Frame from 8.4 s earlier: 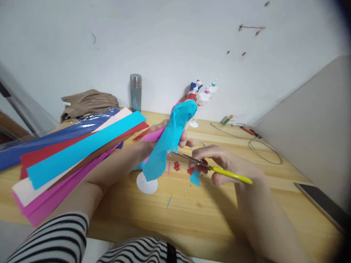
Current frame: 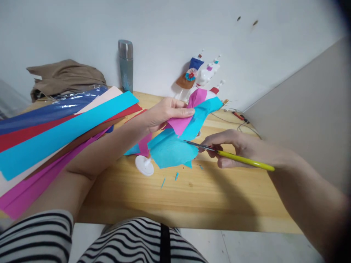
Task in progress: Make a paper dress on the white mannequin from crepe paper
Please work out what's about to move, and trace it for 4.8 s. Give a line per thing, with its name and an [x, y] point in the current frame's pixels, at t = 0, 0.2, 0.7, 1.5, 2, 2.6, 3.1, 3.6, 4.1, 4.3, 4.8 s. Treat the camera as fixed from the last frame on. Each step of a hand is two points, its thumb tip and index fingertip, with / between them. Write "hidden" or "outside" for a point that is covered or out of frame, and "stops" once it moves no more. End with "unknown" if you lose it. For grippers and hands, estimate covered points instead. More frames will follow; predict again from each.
white mannequin with turquoise and pink paper dress: [184, 127] [184, 128] [184, 130] [184, 131] [183, 130] [182, 129] [181, 129] [182, 127] [182, 128] [181, 126] [171, 105]
scissors with yellow and red handles: [220, 152] [219, 151] [218, 152] [221, 152] [220, 155] [220, 154] [214, 149] [211, 148] [210, 148] [210, 148] [209, 157]
left hand: [194, 112]/[191, 119] [195, 113]/[189, 121] [197, 116]/[190, 123] [196, 119]/[190, 126] [197, 119]/[189, 124] [196, 116]/[190, 124] [196, 115]/[189, 123] [195, 112]/[189, 121] [195, 112]/[188, 121] [193, 111]/[188, 118] [184, 92]/[170, 101]
right hand: [212, 168]/[202, 161] [211, 167]/[198, 158] [209, 167]/[201, 160] [213, 170]/[207, 163] [211, 175]/[212, 166] [213, 172]/[212, 164] [209, 167]/[204, 159] [201, 161]/[198, 155] [201, 160]/[197, 157] [205, 145]/[205, 145] [202, 170]/[204, 165]

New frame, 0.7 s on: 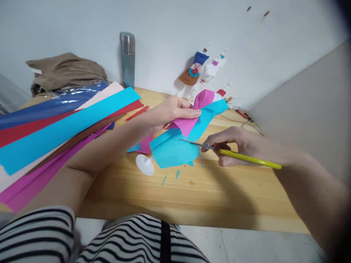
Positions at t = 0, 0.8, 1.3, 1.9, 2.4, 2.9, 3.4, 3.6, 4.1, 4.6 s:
white mannequin with turquoise and pink paper dress: [188, 127] [187, 129] [186, 128] [185, 126] [184, 126] [185, 125] [185, 125] [183, 123] [174, 102] [172, 94]
scissors with yellow and red handles: [222, 150] [225, 151] [224, 154] [223, 152] [218, 148] [215, 146] [214, 147] [214, 147] [212, 155] [170, 168]
left hand: [201, 114]/[193, 120] [200, 117]/[193, 123] [201, 116]/[193, 122] [200, 114]/[194, 121] [200, 112]/[192, 121] [199, 109]/[192, 118] [199, 109]/[192, 118] [197, 108]/[191, 115] [188, 87]/[173, 97] [182, 76]/[174, 87]
right hand: [212, 166]/[204, 158] [217, 169]/[210, 161] [215, 174]/[215, 165] [216, 171]/[214, 163] [212, 166]/[206, 158] [204, 159]/[201, 154] [204, 159]/[199, 155] [209, 143]/[208, 143] [204, 169]/[207, 163] [176, 171]/[161, 157]

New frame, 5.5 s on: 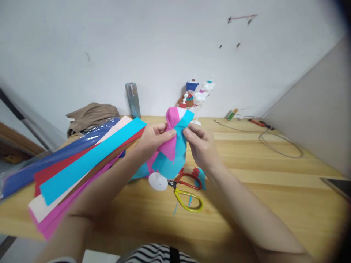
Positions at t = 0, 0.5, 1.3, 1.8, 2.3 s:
white mannequin with turquoise and pink paper dress: [173, 142] [158, 163] [158, 162] [161, 161] [160, 160]
left hand: [181, 133]/[177, 135] [150, 150]/[152, 153] [154, 159]/[151, 160] [157, 157]/[153, 159] [157, 154]/[154, 157]
right hand: [179, 128]/[175, 131] [164, 155]/[164, 152] [163, 161]/[168, 165] [167, 158]/[170, 163] [168, 154]/[171, 159]

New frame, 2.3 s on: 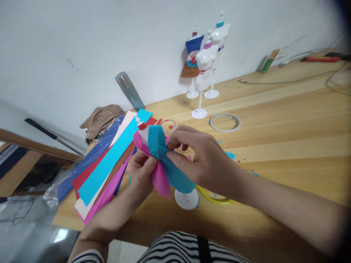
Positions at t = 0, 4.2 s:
white mannequin with turquoise and pink paper dress: [162, 161] [172, 172]
left hand: [155, 155]/[157, 156] [163, 151]/[169, 153]

